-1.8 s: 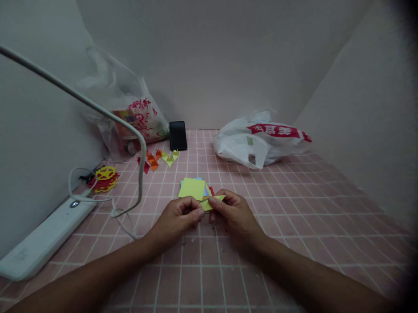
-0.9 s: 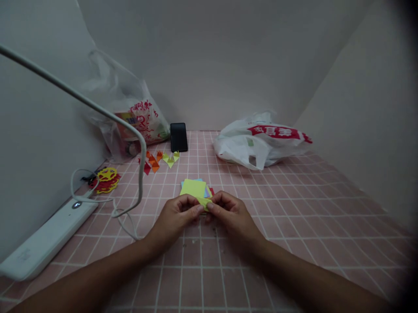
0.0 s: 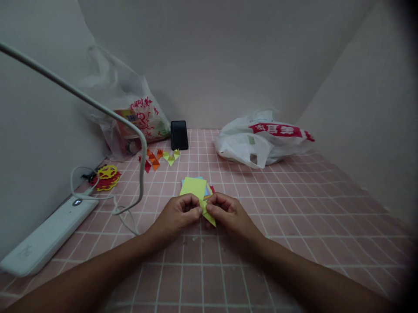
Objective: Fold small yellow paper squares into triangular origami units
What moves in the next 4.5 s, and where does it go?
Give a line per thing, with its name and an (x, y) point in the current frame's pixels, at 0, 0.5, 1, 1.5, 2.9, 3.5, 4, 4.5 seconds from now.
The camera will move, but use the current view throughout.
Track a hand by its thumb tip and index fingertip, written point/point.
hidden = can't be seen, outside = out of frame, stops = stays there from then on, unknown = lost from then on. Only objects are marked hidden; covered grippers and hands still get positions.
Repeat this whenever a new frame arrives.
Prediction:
folded yellow origami paper: (206, 212) (206, 213) (205, 214) (203, 215) (203, 211) (205, 203) (205, 204) (205, 207)
left hand: (204, 210)/(199, 212) (206, 207)/(202, 213) (202, 204)/(200, 215) (204, 202)/(200, 213) (203, 204)/(201, 206) (204, 207)/(202, 202) (204, 206)/(202, 212) (206, 208)/(204, 213)
right hand: (204, 205)/(210, 212) (203, 207)/(211, 215) (202, 209)/(210, 217) (203, 211)/(199, 210) (206, 209)/(206, 211) (205, 207)/(206, 211) (205, 208)/(205, 214) (207, 202)/(210, 211)

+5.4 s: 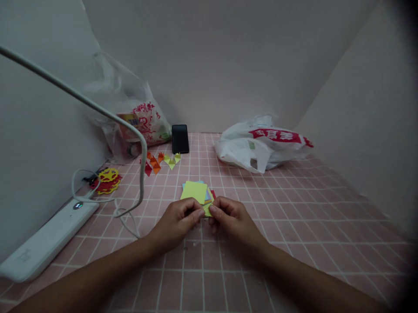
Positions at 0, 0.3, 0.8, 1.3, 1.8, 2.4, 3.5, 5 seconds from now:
folded yellow origami paper: (207, 211) (206, 210) (205, 209) (204, 210) (204, 209) (200, 216) (203, 207) (204, 212)
right hand: (208, 206)/(213, 216) (207, 207)/(212, 219) (204, 209)/(211, 217) (200, 213)/(209, 224) (202, 210)/(208, 222) (199, 219)/(207, 228) (202, 208)/(206, 216) (204, 212)/(207, 218)

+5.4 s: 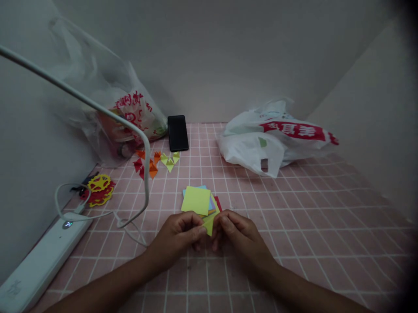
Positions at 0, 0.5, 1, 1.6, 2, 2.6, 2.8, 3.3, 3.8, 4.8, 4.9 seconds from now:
folded yellow origami paper: (208, 225) (208, 224) (210, 225) (208, 224) (210, 225) (209, 229) (209, 229) (209, 231) (209, 236) stops
right hand: (217, 217)/(214, 232) (212, 225)/(212, 234) (213, 227)/(212, 237) (210, 236)/(214, 238) (211, 231)/(214, 234) (209, 237)/(221, 245) (210, 236)/(218, 242) (209, 237)/(216, 242) (209, 236)/(216, 241) stops

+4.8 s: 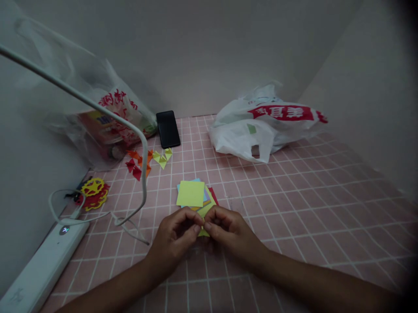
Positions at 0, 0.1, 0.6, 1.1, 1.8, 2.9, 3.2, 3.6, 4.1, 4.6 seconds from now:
folded yellow origami paper: (203, 229) (204, 229) (203, 226) (202, 227) (203, 223) (201, 224) (202, 222) (207, 228) (207, 228) (202, 220)
left hand: (199, 225)/(202, 228) (200, 225)/(202, 227) (199, 226)/(198, 223) (199, 225)/(199, 221) (199, 226)/(199, 232) (197, 223)/(196, 231) (199, 223)/(199, 232) (206, 228)/(202, 240) (204, 228)/(200, 242) (201, 222)/(198, 229)
right hand: (202, 225)/(210, 230) (201, 224)/(209, 230) (203, 225)/(208, 233) (203, 224)/(209, 232) (207, 227)/(207, 236) (202, 225)/(210, 232) (204, 222)/(211, 231) (207, 218)/(212, 229) (207, 217)/(213, 232) (201, 224)/(213, 236)

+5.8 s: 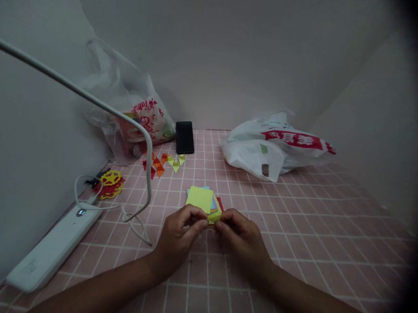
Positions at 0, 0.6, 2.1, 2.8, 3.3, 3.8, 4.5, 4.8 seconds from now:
folded yellow origami paper: (213, 218) (213, 219) (211, 223) (211, 221) (213, 224) (213, 227) (206, 223) (206, 226)
left hand: (206, 220)/(205, 220) (207, 223)/(210, 221) (208, 226)/(205, 229) (207, 226)/(207, 230) (209, 228)/(208, 232) (211, 225)/(209, 227) (207, 217)/(198, 225) (210, 223)/(201, 229)
right hand: (217, 222)/(218, 228) (216, 225)/(214, 228) (213, 231)/(211, 229) (214, 229)/(212, 231) (222, 222)/(219, 227) (219, 223)/(218, 228) (217, 232)/(216, 233) (217, 236)/(208, 237)

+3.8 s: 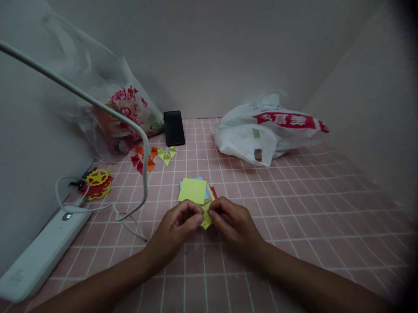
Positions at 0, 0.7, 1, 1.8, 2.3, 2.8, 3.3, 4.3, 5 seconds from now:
folded yellow origami paper: (206, 217) (199, 214) (199, 217) (199, 220) (198, 220) (197, 221) (200, 222) (204, 219) (203, 219)
left hand: (203, 216)/(202, 218) (199, 209)/(191, 217) (202, 214)/(195, 221) (205, 218)/(199, 222) (203, 215)/(197, 221) (201, 211)/(198, 218) (203, 212)/(199, 222) (205, 219)/(200, 218) (205, 217)/(201, 216)
right hand: (212, 213)/(211, 218) (210, 223)/(208, 224) (210, 226)/(200, 229) (207, 228)/(200, 228) (206, 228)/(200, 229) (205, 228)/(196, 230) (205, 223)/(204, 224) (205, 218)/(209, 222) (205, 220)/(209, 226)

